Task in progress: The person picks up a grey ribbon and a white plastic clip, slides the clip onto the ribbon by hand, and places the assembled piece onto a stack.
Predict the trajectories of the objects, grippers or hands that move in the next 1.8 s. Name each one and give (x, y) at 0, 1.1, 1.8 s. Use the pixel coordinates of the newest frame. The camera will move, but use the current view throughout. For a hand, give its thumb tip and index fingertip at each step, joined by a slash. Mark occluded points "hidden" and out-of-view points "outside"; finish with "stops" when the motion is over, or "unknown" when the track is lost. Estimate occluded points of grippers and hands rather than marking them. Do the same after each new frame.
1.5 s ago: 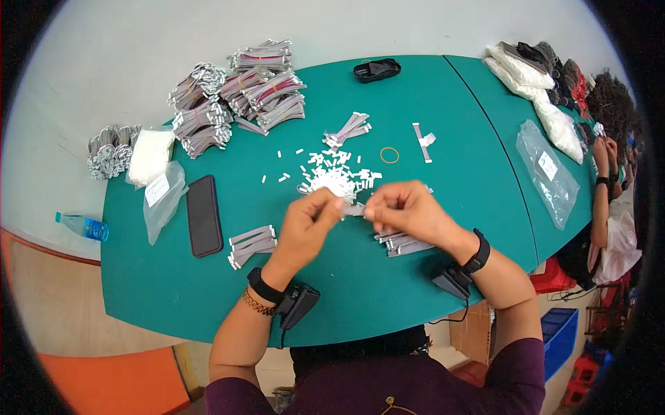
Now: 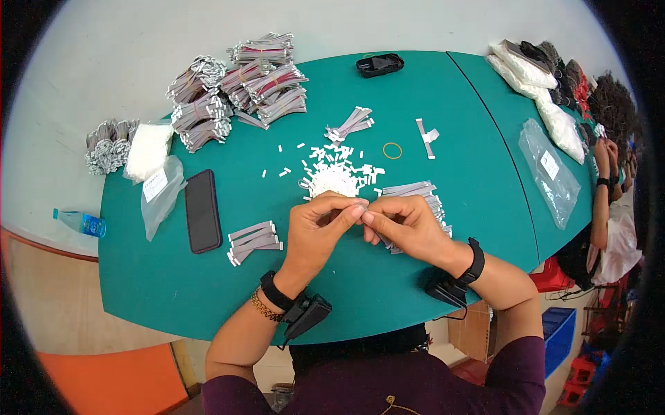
left hand: (358, 212)/(363, 203) (351, 200)/(354, 192) (348, 210)/(347, 205)
right hand: (369, 216)/(366, 232) (371, 213)/(364, 221) (374, 208)/(367, 216)

